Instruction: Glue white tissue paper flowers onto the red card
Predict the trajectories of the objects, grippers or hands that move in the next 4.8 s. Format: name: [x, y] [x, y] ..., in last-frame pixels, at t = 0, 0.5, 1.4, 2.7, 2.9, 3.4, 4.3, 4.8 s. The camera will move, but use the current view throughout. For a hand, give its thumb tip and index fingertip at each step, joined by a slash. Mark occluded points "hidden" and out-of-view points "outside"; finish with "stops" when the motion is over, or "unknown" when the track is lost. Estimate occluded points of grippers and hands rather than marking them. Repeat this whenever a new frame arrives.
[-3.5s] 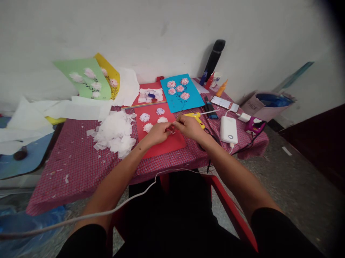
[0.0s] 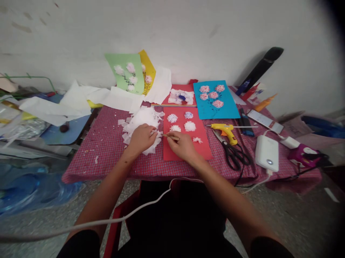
flat wooden stick: [171, 137] [171, 139] [178, 145] [196, 151] [198, 152] [201, 157] [212, 137] [206, 130]
small white tissue piece: [159, 134] [160, 135] [161, 139] [176, 142] [178, 143] [180, 154] [201, 141] hidden
left hand: [156, 132]/[156, 131] [159, 135]/[160, 134] [161, 136]/[163, 138] [175, 144]/[176, 141] [176, 144]/[176, 142] [181, 153]/[181, 150] [195, 145]/[197, 144] [195, 141]/[198, 141]
right hand: [168, 138]/[164, 137] [170, 141]/[165, 140] [177, 147]/[172, 145] [196, 153]/[193, 149] [197, 154]/[194, 150] [203, 155]/[200, 153] [208, 134]/[208, 141] [202, 131]/[204, 137]

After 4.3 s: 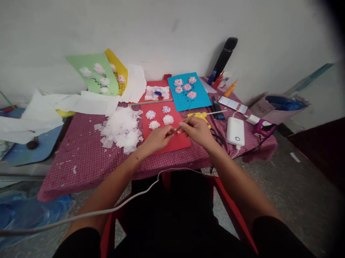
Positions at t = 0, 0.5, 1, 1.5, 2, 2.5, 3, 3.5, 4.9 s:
flat wooden stick: [183, 126] [179, 121] [177, 121] [178, 120] [179, 120] [179, 121] [182, 120] [164, 137] [172, 143]
small white tissue piece: hidden hidden hidden hidden hidden hidden hidden [139, 139] [153, 139]
left hand: [172, 136]/[174, 135] [173, 132]/[176, 132] [173, 132]/[175, 131] [169, 132]/[175, 129] [172, 134]/[175, 132] [174, 133]/[174, 135] [173, 134]/[173, 135] [137, 141]/[141, 138] [155, 139]/[156, 139]
right hand: [179, 123]/[181, 130] [176, 122]/[178, 127] [174, 123]/[178, 128] [175, 122]/[177, 127] [177, 121]/[178, 127] [176, 123]/[178, 128] [180, 120]/[180, 124] [159, 138]/[157, 138] [170, 144]/[168, 143]

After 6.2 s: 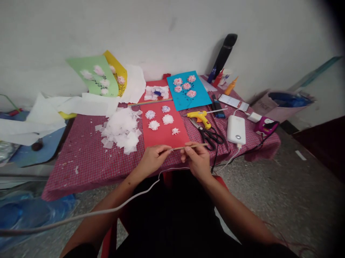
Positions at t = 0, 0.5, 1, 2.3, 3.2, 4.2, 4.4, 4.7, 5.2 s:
flat wooden stick: [189, 147] [189, 144] [188, 128] [184, 127] [186, 125] [179, 142] [171, 142] [173, 145] [172, 146]
small white tissue piece: hidden hidden hidden hidden hidden [140, 130] [146, 133] [152, 137] [155, 138]
left hand: [170, 151]/[173, 150] [176, 147]/[178, 148] [178, 133]/[179, 135] [176, 135]/[178, 133] [175, 133]/[177, 132] [138, 129]/[139, 131] [145, 131]/[145, 133] [152, 136]/[151, 137] [154, 138]/[153, 138]
right hand: [186, 147]/[186, 146] [187, 146]/[185, 145] [186, 124]/[189, 128] [180, 127]/[182, 131] [184, 124]/[185, 128] [176, 144]/[175, 143] [169, 144]/[167, 142] [169, 147]/[167, 145] [168, 148]/[166, 147]

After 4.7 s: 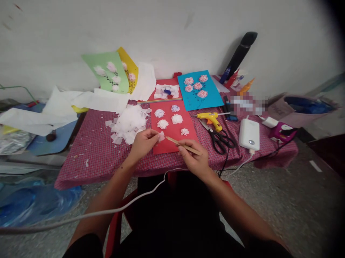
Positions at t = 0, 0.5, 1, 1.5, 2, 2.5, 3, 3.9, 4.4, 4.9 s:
flat wooden stick: [183, 145] [182, 146] [188, 151] [198, 149] [201, 147] [200, 134] [200, 137] [200, 136] [198, 135] [196, 133]
small white tissue piece: [161, 136] [164, 138] [169, 145] [178, 150] [184, 153] hidden hidden hidden hidden hidden
left hand: [161, 135]/[160, 136] [163, 138]/[162, 137] [170, 147]/[170, 146] [177, 151]/[178, 152] [181, 154]/[182, 153] [184, 137]/[182, 137] [186, 139]/[185, 135] [185, 136]/[184, 135] stops
right hand: [180, 148]/[177, 145] [178, 149]/[176, 147] [186, 150]/[184, 150] [195, 149]/[192, 150] [197, 147]/[197, 151] [197, 131]/[197, 135] [197, 133]/[197, 137] [196, 135]/[194, 137] [194, 135]/[192, 136] [191, 132]/[189, 134]

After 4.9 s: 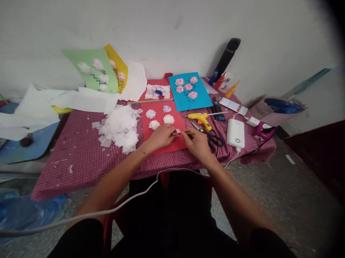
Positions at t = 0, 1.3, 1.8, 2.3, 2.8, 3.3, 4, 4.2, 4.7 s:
flat wooden stick: [187, 133] [191, 129] [192, 129] [196, 141] [195, 145] [194, 146] [152, 146] stops
yellow hot glue gun: [201, 117] [201, 117] [201, 117] [201, 117] [201, 117] [201, 117] [201, 117] [200, 117] [209, 111]
small white tissue piece: hidden hidden hidden hidden hidden [135, 136] [160, 123] [161, 118] [163, 123]
left hand: [176, 135]/[174, 135] [171, 137]/[174, 136] [171, 137]/[177, 135] [138, 152]/[137, 155] [129, 136]/[129, 136] [133, 138]/[131, 141] [158, 123]/[156, 125] [159, 119]/[157, 122] [161, 124]/[159, 126]
right hand: [183, 133]/[180, 135] [188, 128]/[188, 129] [190, 130]/[189, 130] [193, 142]/[191, 141] [190, 146]/[189, 143] [189, 147]/[188, 144] [185, 132]/[181, 125] [204, 124]/[206, 122] [202, 123]/[202, 124]

